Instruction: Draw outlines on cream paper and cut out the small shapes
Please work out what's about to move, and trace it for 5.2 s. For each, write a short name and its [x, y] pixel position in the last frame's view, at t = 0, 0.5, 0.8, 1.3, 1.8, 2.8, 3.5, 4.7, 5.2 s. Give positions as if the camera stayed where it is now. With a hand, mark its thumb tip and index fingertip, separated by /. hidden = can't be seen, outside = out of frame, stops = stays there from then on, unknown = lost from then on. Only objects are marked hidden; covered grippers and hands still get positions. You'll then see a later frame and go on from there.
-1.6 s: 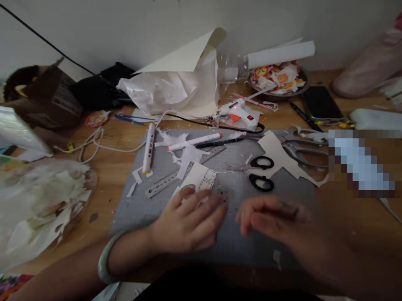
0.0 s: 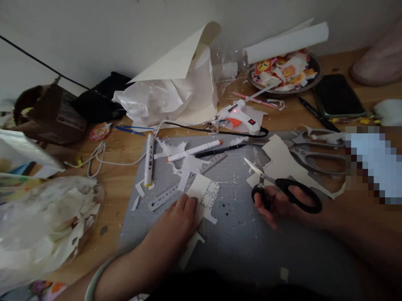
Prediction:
black-handled scissors: [275, 186] [274, 184] [269, 186] [286, 194] [291, 196] hidden [254, 227] [255, 230] [254, 227]
cream paper sheet with cut-out hole: [201, 201] [200, 196] [208, 193] [249, 206] [243, 185] [227, 168] [232, 169] stops
left hand: [184, 216]/[194, 216] [189, 215]/[198, 207] [199, 207]/[201, 209] [220, 211]/[238, 208] [252, 223]/[251, 216] [220, 174]/[216, 182] [229, 182]/[223, 183] [232, 188]/[228, 187] [231, 187]/[228, 186]
right hand: [294, 189]/[266, 205] [288, 190]/[270, 210] [289, 179]/[254, 214] [262, 208]/[269, 203] [258, 205]/[271, 212] unknown

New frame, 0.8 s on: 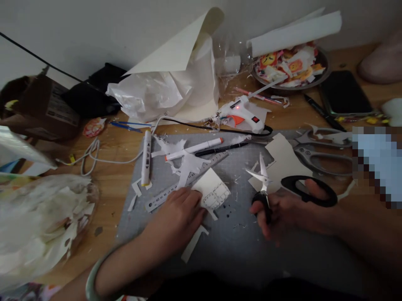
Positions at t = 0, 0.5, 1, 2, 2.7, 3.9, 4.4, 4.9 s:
black-handled scissors: [275, 189] [293, 198] [297, 200] hidden [257, 231] [258, 234] [256, 230] [256, 226]
cream paper sheet with cut-out hole: [209, 194] [252, 210] [246, 187] [229, 168] [235, 169] [238, 172] [237, 170] [233, 168]
left hand: [198, 209]/[201, 210] [221, 214]/[241, 211] [255, 228]/[254, 219] [222, 174]/[218, 182] [232, 184]/[225, 184] [234, 189]/[230, 188] [233, 188]/[230, 187] [234, 188]/[227, 185]
right hand: [297, 182]/[258, 217] [267, 212]/[273, 207] [262, 208]/[274, 215] unknown

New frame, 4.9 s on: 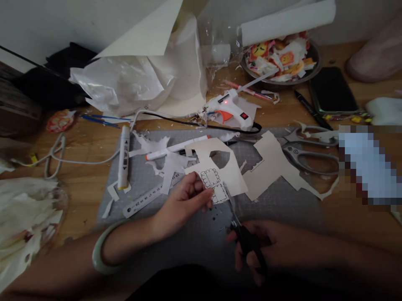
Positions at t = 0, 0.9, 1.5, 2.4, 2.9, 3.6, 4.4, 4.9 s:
black-handled scissors: [241, 231] [248, 235] [246, 235] [248, 237] [252, 232] [245, 233] [246, 225] [248, 223]
cream paper sheet with cut-out hole: [219, 169] [220, 176] [222, 180] [218, 177] [222, 179] [222, 177] [224, 174] [228, 176]
left hand: [218, 191]/[212, 188] [229, 212]/[217, 220] [233, 215]/[222, 225] [230, 219]/[223, 219] [232, 229]/[221, 229] [226, 230]/[225, 231] [216, 195]/[216, 165] [210, 188]/[212, 167]
right hand: [244, 265]/[226, 245] [257, 286]/[231, 247] [251, 281]/[235, 247] [255, 265]/[252, 266] [262, 267]/[229, 249] [252, 285]/[253, 270] [254, 258]/[236, 247] [259, 246]/[244, 255]

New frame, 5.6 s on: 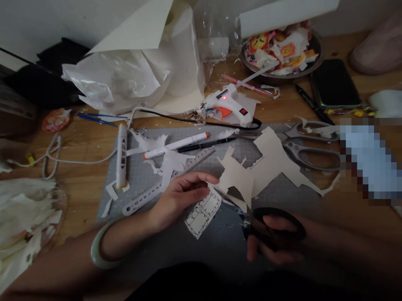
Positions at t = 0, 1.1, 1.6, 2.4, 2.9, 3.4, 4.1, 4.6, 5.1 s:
black-handled scissors: [254, 222] [251, 223] [248, 222] [253, 212] [249, 213] [281, 250] [264, 223] [262, 207] [261, 192]
cream paper sheet with cut-out hole: [234, 181] [241, 180] [245, 177] [243, 179] [244, 179] [245, 167] stops
small paper cutout with drawn outlines: hidden hidden hidden hidden hidden [211, 215] [211, 214] [213, 201] [205, 191]
left hand: [212, 190]/[216, 182] [212, 202]/[223, 182] [212, 200]/[221, 179] [213, 202]/[223, 180] [216, 206]/[226, 182] [215, 199]/[217, 195] [216, 200]/[228, 185] [214, 189]/[211, 187] [210, 188]/[210, 175]
right hand: [262, 213]/[252, 263] [257, 217]/[244, 261] [255, 218]/[245, 254] [259, 206]/[263, 246] [255, 209]/[261, 238] [337, 259]/outside [270, 217]/[255, 280] unknown

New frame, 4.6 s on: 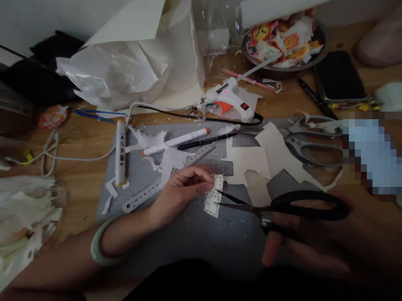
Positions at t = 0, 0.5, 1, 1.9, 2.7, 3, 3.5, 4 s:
black-handled scissors: [264, 204] [263, 188] [264, 187] [262, 200] stops
small paper cutout with drawn outlines: [214, 197] [205, 188] [208, 182] [220, 196] stops
left hand: [215, 186]/[211, 184] [210, 185]/[210, 172] [207, 185]/[211, 163] [218, 197]/[224, 171] [217, 198]/[224, 171] [217, 195]/[223, 169] stops

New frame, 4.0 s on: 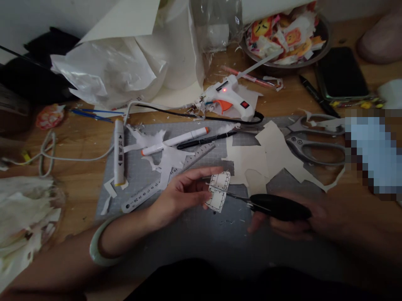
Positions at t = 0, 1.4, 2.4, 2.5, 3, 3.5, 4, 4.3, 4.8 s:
black-handled scissors: [261, 203] [257, 202] [257, 204] [257, 204] [257, 206] [266, 196] [268, 192] [264, 183] [256, 201]
small paper cutout with drawn outlines: [217, 196] [218, 195] [217, 196] [217, 196] [217, 197] [216, 194] [225, 211] [223, 194] [218, 190]
left hand: [215, 195]/[222, 170] [215, 195]/[223, 170] [214, 196]/[223, 171] [214, 196]/[224, 170] [215, 195]/[223, 169] [214, 190]/[218, 160] [222, 208]/[227, 187] [221, 193]/[212, 196] [219, 189]/[210, 202]
right hand: [302, 207]/[254, 234] [299, 203]/[254, 232] [298, 219]/[249, 232] [299, 221]/[249, 232] [286, 230]/[249, 233] [338, 228]/[242, 215] [286, 196]/[276, 221] [268, 187]/[278, 215] [286, 222]/[258, 228]

